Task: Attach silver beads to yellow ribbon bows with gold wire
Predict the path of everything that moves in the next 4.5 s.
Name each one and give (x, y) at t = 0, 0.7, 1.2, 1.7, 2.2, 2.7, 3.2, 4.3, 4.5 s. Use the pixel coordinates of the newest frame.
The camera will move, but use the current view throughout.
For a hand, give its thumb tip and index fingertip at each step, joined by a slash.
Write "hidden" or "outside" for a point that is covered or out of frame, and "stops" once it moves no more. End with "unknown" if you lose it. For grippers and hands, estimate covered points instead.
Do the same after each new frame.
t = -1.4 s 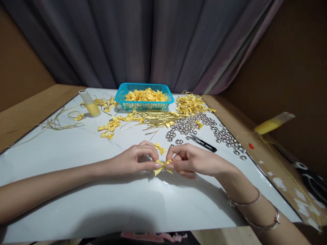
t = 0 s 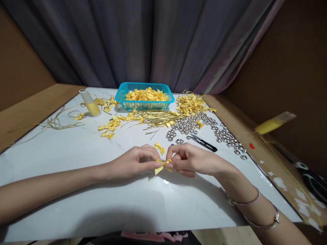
yellow ribbon bow with gold loop and silver bead: (163, 165) (156, 149) (154, 146) (153, 144) stops
left hand: (163, 164)/(162, 172) (154, 149)/(152, 157) (151, 146)/(150, 152) (151, 144)/(150, 151) stops
right hand: (167, 167)/(172, 166) (177, 135)/(177, 137) (158, 144)/(163, 152) (156, 149)/(155, 153) (158, 152)/(156, 155) (158, 152)/(159, 158) (158, 151)/(160, 157) (161, 151)/(161, 153) (161, 152)/(161, 153)

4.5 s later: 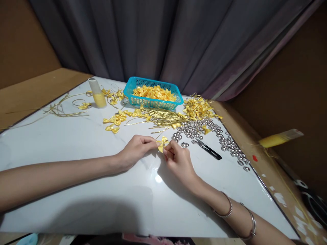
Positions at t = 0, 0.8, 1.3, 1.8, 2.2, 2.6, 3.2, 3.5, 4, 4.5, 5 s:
yellow ribbon bow with gold loop and silver bead: (162, 144) (161, 142) (163, 145) (162, 144) (163, 143) (164, 155) (167, 171) (167, 172) (167, 172) (166, 167) (165, 164)
left hand: (163, 144)/(159, 151) (161, 142)/(158, 150) (161, 146)/(160, 153) (161, 144)/(160, 152) (160, 145)/(160, 153) (163, 157)/(164, 162) (167, 169)/(162, 177) (166, 169)/(165, 175) (165, 172)/(163, 176) (164, 167)/(162, 172) (163, 164)/(161, 168)
right hand: (168, 154)/(168, 155) (166, 152)/(168, 162) (173, 158)/(170, 161) (165, 155)/(166, 164) (166, 152)/(161, 156) (170, 148)/(175, 141) (166, 151)/(169, 142) (161, 163)/(170, 167) (160, 160)/(171, 169) (172, 164)/(172, 158) (173, 167)/(172, 159)

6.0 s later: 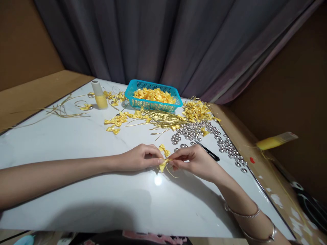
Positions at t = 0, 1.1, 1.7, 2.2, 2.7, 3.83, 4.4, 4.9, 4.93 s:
yellow ribbon bow with gold loop and silver bead: (164, 164) (164, 161) (163, 162) (163, 163) (164, 166) (163, 171) stops
left hand: (164, 162)/(164, 166) (162, 159)/(161, 165) (163, 159)/(160, 166) (163, 159)/(159, 166) (161, 161)/(162, 166) (163, 166)/(157, 173) stops
right hand: (171, 163)/(167, 164) (169, 161)/(169, 160) (167, 160)/(166, 162) (168, 160)/(166, 164) (162, 155)/(168, 164) (187, 128)/(196, 143) (211, 119)/(217, 131) (219, 118)/(226, 130) (220, 118)/(227, 130)

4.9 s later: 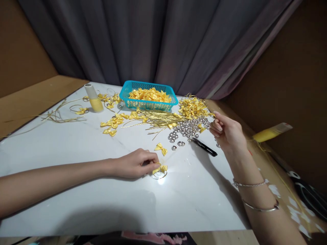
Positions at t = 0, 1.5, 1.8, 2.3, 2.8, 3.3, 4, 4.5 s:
left hand: (159, 165)/(153, 172) (161, 162)/(159, 168) (161, 163)/(159, 168) (161, 164)/(160, 169) (161, 161)/(156, 169) (160, 159)/(154, 169) (159, 158)/(151, 168) unknown
right hand: (213, 113)/(220, 125) (166, 168)/(167, 170) (168, 168)/(168, 173) (170, 167)/(167, 174) (168, 166)/(165, 172) (185, 148)/(176, 149) (307, 87)/(293, 91) (206, 185)/(195, 195)

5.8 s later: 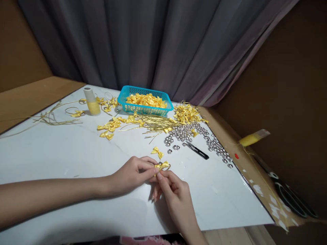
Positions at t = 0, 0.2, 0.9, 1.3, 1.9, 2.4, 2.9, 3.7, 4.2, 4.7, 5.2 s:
yellow ribbon bow with gold loop and silver bead: (162, 167) (163, 167) (161, 170) (160, 170) (159, 180) (162, 177) (161, 175) (162, 178) (160, 169) stops
left hand: (161, 168)/(154, 189) (162, 170)/(154, 190) (160, 170)/(160, 178) (160, 172)/(160, 178) (158, 180)/(158, 190) (159, 181)/(160, 187) (160, 177)/(159, 183) (159, 182)/(160, 188) (159, 170)/(160, 178) (161, 170)/(160, 178) (159, 167)/(159, 175)
right hand: (158, 172)/(153, 182) (158, 172)/(152, 182) (169, 171)/(172, 160) (171, 175)/(166, 170) (162, 168)/(162, 167) (171, 173)/(173, 170) (172, 193)/(173, 202) (168, 165)/(169, 178) (164, 183)/(168, 194) (157, 180)/(155, 182) (169, 178)/(163, 188)

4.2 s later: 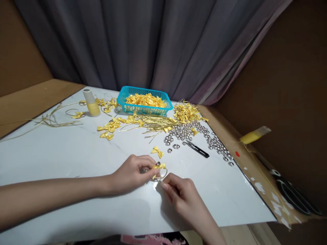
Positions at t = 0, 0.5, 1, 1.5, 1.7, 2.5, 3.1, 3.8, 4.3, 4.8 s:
left hand: (159, 170)/(159, 178) (160, 169)/(159, 177) (159, 167)/(159, 174) (160, 171)/(159, 180) (160, 170)/(157, 180) (161, 172)/(161, 180) (162, 174)/(163, 182) (164, 170)/(163, 183) (165, 174)/(165, 182) (166, 172)/(166, 181)
right hand: (163, 182)/(168, 193) (157, 180)/(155, 181) (168, 177)/(163, 187) (174, 169)/(176, 190) (167, 172)/(169, 182) (164, 179)/(158, 182) (160, 177)/(156, 185) (161, 176)/(166, 193) stops

